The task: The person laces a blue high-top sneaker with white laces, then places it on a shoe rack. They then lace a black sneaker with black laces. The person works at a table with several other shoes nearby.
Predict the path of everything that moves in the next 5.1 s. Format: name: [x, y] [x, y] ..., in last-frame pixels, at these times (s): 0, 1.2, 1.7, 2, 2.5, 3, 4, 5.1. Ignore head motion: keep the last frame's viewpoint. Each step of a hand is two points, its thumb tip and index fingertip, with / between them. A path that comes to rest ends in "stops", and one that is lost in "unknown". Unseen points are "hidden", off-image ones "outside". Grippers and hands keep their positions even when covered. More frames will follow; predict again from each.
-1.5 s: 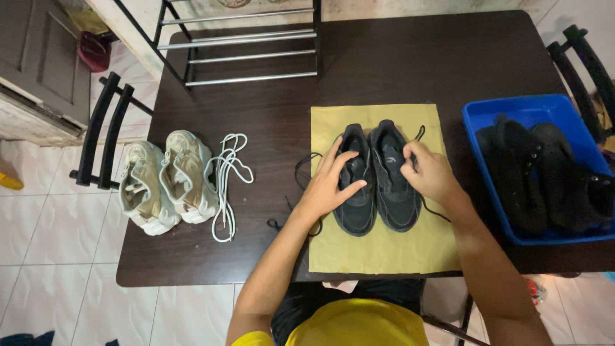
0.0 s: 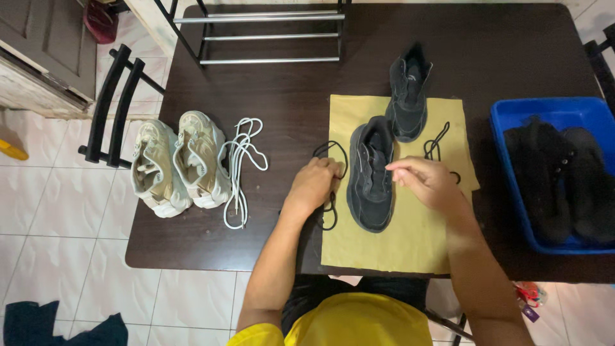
black shoelace: [332, 183] [386, 182] [313, 174] [340, 166] [331, 218] [297, 202] stops
left hand: [338, 182]/[337, 174] [290, 158]/[285, 170] [361, 190]/[365, 177] [258, 157]/[266, 167] [307, 193]/[306, 177] [381, 187]/[383, 181] [387, 192]/[388, 184] [384, 184]/[384, 178]
right hand: [400, 173]/[390, 168] [574, 171]/[573, 164] [378, 197]/[374, 194] [426, 181]/[416, 177] [494, 223]/[482, 214] [433, 177]/[430, 185] [398, 197]/[404, 198] [401, 167]/[396, 154]

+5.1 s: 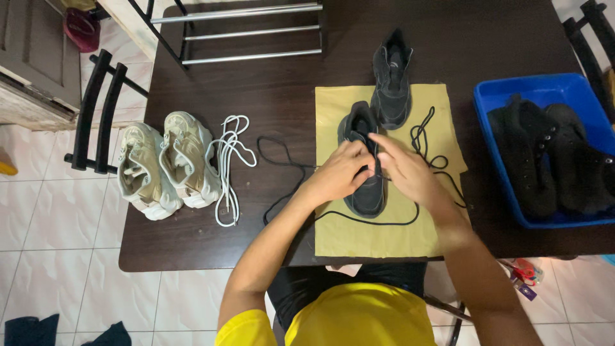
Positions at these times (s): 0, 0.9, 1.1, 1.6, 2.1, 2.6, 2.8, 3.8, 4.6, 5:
black sneaker: [363, 160] [359, 169] [362, 162] [358, 165] stops
black shoelace: [283, 200] [327, 218] [338, 226] [338, 231] [305, 231] [356, 248] [370, 245] [336, 220] [348, 236] [349, 236]
left hand: [369, 176]/[369, 170] [363, 102]/[361, 95] [355, 41]/[352, 35] [368, 161]/[359, 151] [355, 231]/[353, 224] [371, 217]/[378, 196] [376, 226]/[376, 207] [311, 166]/[312, 159] [345, 189]/[343, 183] [346, 192]/[344, 186]
right hand: [385, 157]/[379, 145] [380, 168]/[377, 169] [383, 170]/[380, 170] [367, 165]/[366, 163] [378, 153]/[375, 129] [394, 129]/[388, 135] [395, 115]/[390, 122] [389, 137]/[389, 135] [354, 178]/[360, 176] [352, 176]/[360, 176]

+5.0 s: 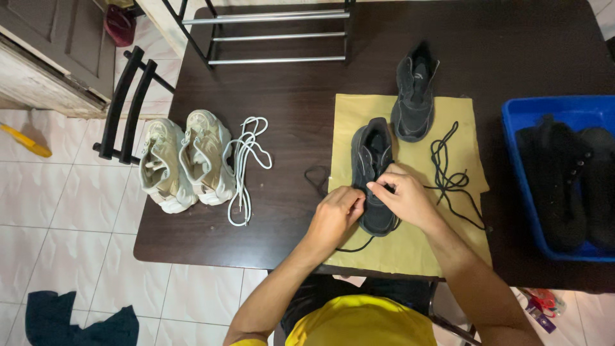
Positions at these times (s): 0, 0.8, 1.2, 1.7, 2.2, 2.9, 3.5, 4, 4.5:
black shoelace: [363, 247] [363, 247] [364, 248] [365, 246] [361, 250] [364, 251] [397, 176] [376, 244] [401, 172]
left hand: [363, 203]/[361, 196] [367, 198]/[359, 196] [370, 195]/[359, 196] [368, 196]/[358, 179] [368, 204]/[367, 182] [377, 191]/[371, 181] [371, 190]/[369, 184] stops
right hand: [371, 186]/[378, 186] [377, 191]/[377, 187] [375, 195]/[376, 190] [376, 182]/[374, 180] [391, 173]/[389, 172] [377, 192]/[377, 182] [476, 129]/[471, 128] [379, 189]/[379, 184] [454, 141]/[451, 139]

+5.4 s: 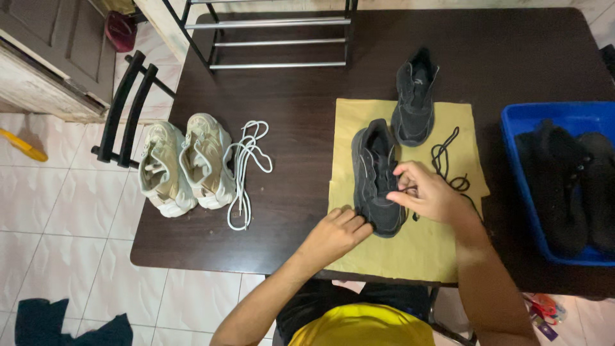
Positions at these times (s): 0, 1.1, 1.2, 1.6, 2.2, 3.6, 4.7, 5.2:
black sneaker: [378, 179] [380, 178] [379, 177] [382, 176] [376, 177] [359, 182] [365, 185] [362, 179]
black shoelace: [407, 188] [403, 202] [403, 199] [416, 173] [406, 180] [334, 179] [379, 175] [334, 196]
left hand: [361, 236]/[362, 231] [378, 187]/[383, 172] [376, 184]/[378, 176] [373, 190]/[372, 186] [384, 186]/[385, 174] [235, 139]/[232, 124] [288, 173]/[288, 154] [386, 222]/[377, 208]
right hand: [391, 197]/[397, 176] [393, 174]/[393, 181] [395, 170]/[393, 180] [496, 146]/[489, 146] [425, 157]/[411, 165] [370, 186]/[377, 144] [460, 194]/[449, 181] [381, 178]/[386, 171]

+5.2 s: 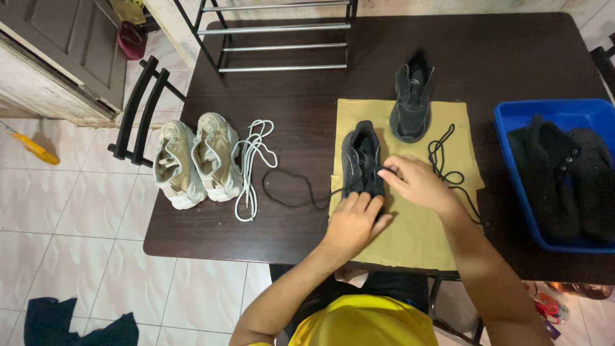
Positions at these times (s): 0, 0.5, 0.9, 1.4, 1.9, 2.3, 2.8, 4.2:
black shoelace: [336, 191] [317, 201] [386, 170] [388, 180] [391, 184] [387, 175] [380, 179] [375, 115]
left hand: [386, 214]/[378, 200] [377, 206]/[362, 188] [373, 209]/[368, 180] [380, 213]/[371, 173] [385, 213]/[373, 158] [377, 213]/[350, 162] [317, 173]/[316, 181] [360, 142]/[353, 125]
right hand: [382, 173]/[386, 166] [383, 185]/[387, 166] [371, 205]/[369, 200] [396, 180]/[395, 167] [390, 136]/[385, 148] [416, 136]/[408, 137] [558, 143]/[555, 122] [406, 118]/[431, 88]

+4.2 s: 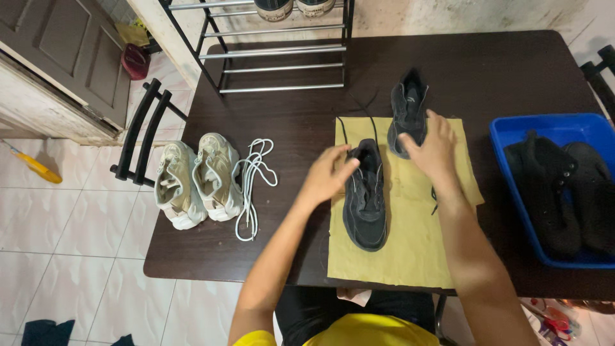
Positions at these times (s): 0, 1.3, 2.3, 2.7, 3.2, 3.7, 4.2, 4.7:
black sneaker: [364, 196] [364, 196] [379, 194] [377, 229] [375, 235] stops
black shoelace: [370, 135] [379, 144] [368, 136] [368, 136] [369, 166] [374, 159] [383, 163] [383, 168]
left hand: [355, 161]/[349, 144] [362, 78]/[361, 81] [368, 200]/[356, 174] [367, 236]/[359, 202] [356, 185]/[354, 171] [370, 153]/[373, 129] [387, 155]/[391, 142] [371, 149]/[385, 141]
right hand: [401, 137]/[424, 109] [396, 76]/[396, 79] [386, 195]/[388, 174] [384, 229]/[398, 203] [384, 173]/[388, 153] [376, 170]/[376, 160] [401, 134]/[399, 137] [405, 115]/[403, 117]

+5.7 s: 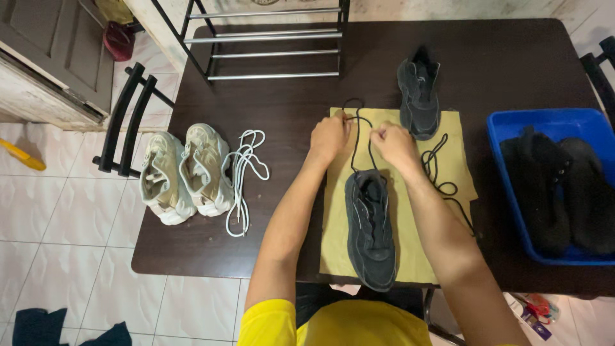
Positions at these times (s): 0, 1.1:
left hand: [348, 121]/[346, 118] [356, 116]/[344, 97]
right hand: [373, 133]/[378, 132] [367, 99]/[371, 101]

